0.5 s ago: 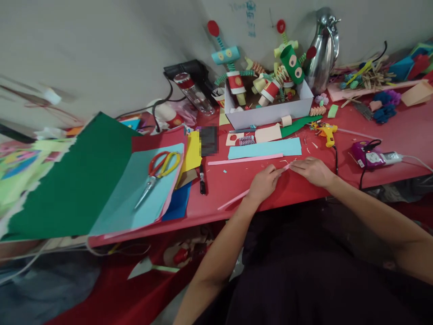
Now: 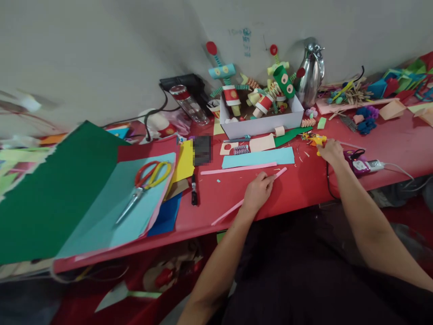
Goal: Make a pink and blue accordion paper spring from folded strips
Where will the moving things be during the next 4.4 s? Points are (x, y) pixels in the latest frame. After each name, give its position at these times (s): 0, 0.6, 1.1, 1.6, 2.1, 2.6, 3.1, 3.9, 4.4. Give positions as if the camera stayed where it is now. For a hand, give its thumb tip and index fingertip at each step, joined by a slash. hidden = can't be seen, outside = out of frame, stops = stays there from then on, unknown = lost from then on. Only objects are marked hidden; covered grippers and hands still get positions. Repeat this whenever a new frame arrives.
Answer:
folded pink paper strip: (246, 198) (247, 198) (249, 196) (249, 196) (249, 196) (249, 196) (248, 198) (257, 192) (250, 195)
yellow hot glue gun: (319, 141) (330, 124) (302, 174) (299, 172) (301, 169) (310, 144) stops
left hand: (271, 181)/(275, 175) (272, 179)/(274, 178) (270, 178)/(273, 178) (271, 178)/(274, 179) (272, 178)/(274, 178) (271, 182)/(279, 174) (271, 181)/(277, 176) (256, 192)/(262, 189) (221, 219)/(231, 213)
right hand: (318, 146)/(324, 144) (314, 139)/(322, 128) (300, 183)/(305, 184) (296, 181)/(301, 180) (299, 178)/(303, 177) (311, 144)/(313, 148) (293, 173)/(283, 166) (287, 178)/(277, 176) (287, 178)/(277, 176)

